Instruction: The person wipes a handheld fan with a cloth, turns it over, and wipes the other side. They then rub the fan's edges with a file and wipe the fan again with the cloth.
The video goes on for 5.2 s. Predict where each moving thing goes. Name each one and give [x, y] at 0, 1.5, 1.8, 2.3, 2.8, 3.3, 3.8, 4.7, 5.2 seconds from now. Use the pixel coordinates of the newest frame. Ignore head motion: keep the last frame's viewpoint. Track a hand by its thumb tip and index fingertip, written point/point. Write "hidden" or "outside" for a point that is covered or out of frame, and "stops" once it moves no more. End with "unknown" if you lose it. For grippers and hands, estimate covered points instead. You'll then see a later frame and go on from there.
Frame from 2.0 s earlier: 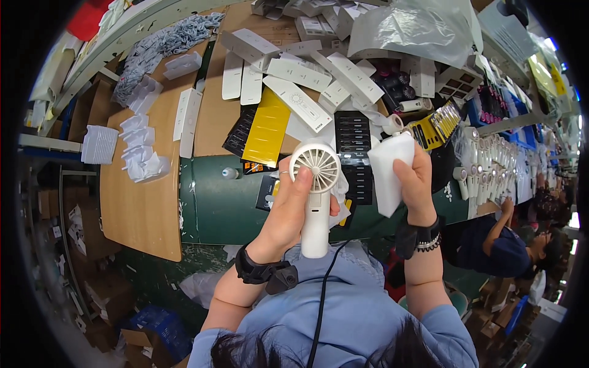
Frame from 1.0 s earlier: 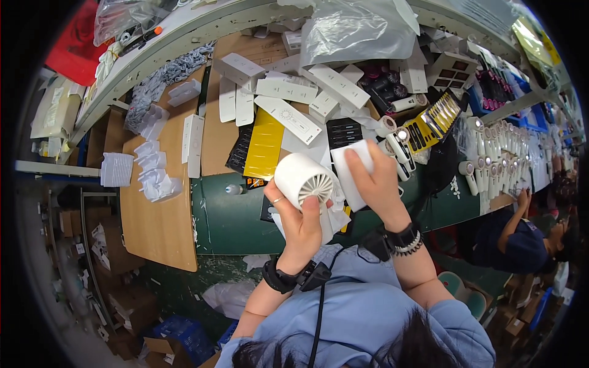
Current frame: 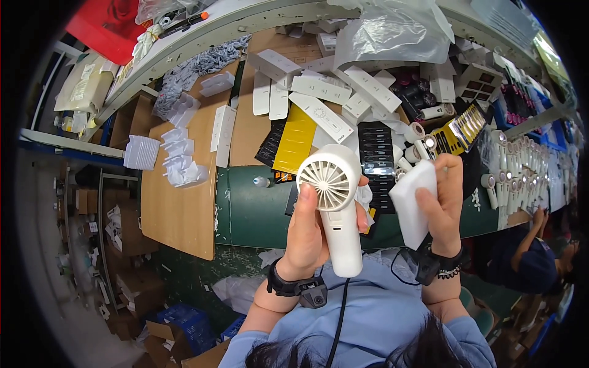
white handheld fan: [335, 198] [324, 192] [321, 187] [328, 179] [328, 186] [276, 209] [276, 214] [287, 194] [293, 189]
white cleaning sponge: [413, 201] [361, 197] [350, 197] [353, 194] [364, 201] [345, 182] [323, 177] [319, 191] [318, 188]
left hand: [300, 180]/[348, 164] [348, 209]/[298, 179] [340, 204]/[298, 175] [335, 194]/[306, 166] [339, 194]/[307, 170] [255, 196]/[265, 190] [253, 200]/[268, 192] [298, 209]/[262, 185] [300, 204]/[273, 183]
right hand: [418, 189]/[430, 160] [373, 198]/[371, 183] [366, 197]/[364, 186] [369, 199]/[368, 189] [365, 198]/[367, 194] [346, 186]/[344, 179] [329, 183]/[327, 177] [328, 206]/[325, 199] [327, 203]/[325, 196]

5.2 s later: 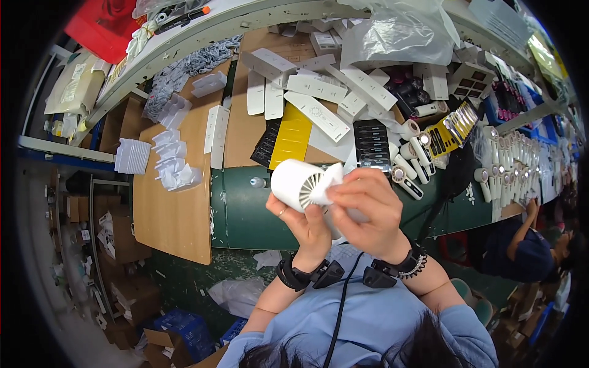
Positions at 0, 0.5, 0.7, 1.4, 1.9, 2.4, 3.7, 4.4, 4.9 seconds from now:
white handheld fan: [302, 189] [301, 187] [302, 187] [329, 206] [325, 209] [326, 206] [323, 219] [334, 222] [332, 228]
white cleaning sponge: [329, 187] [330, 191] [336, 178] [345, 164] [345, 177] [343, 173] [347, 214] [361, 208] [357, 234]
left hand: [312, 203]/[280, 183] [302, 202]/[280, 177] [302, 201]/[280, 176] [290, 172]/[347, 168] [296, 174]/[342, 178] [299, 171]/[343, 177] [297, 188]/[344, 186] [318, 197]/[346, 193] [323, 201]/[341, 188]
right hand: [338, 202]/[337, 195] [346, 200]/[345, 194] [344, 188]/[342, 182] [359, 185]/[347, 167] [348, 196]/[331, 185] [346, 197]/[330, 187] [346, 220]/[344, 171] [357, 188]/[332, 172] [357, 227]/[337, 178]

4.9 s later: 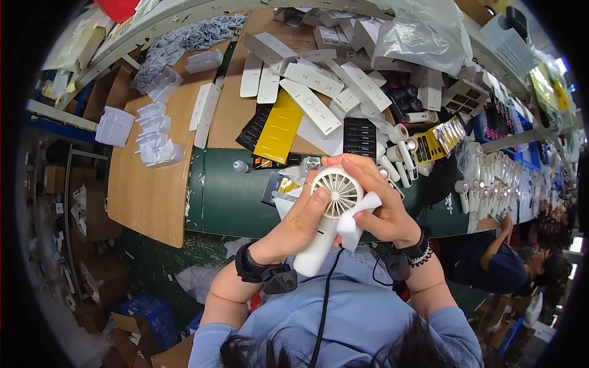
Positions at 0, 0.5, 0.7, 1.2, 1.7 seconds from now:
white cleaning sponge: [354, 221] [354, 226] [352, 222] [349, 221] [351, 208]
right hand: [354, 215]/[341, 162] [357, 214]/[343, 173] [355, 206]/[340, 171] [354, 200]/[342, 164] [353, 179]/[337, 164]

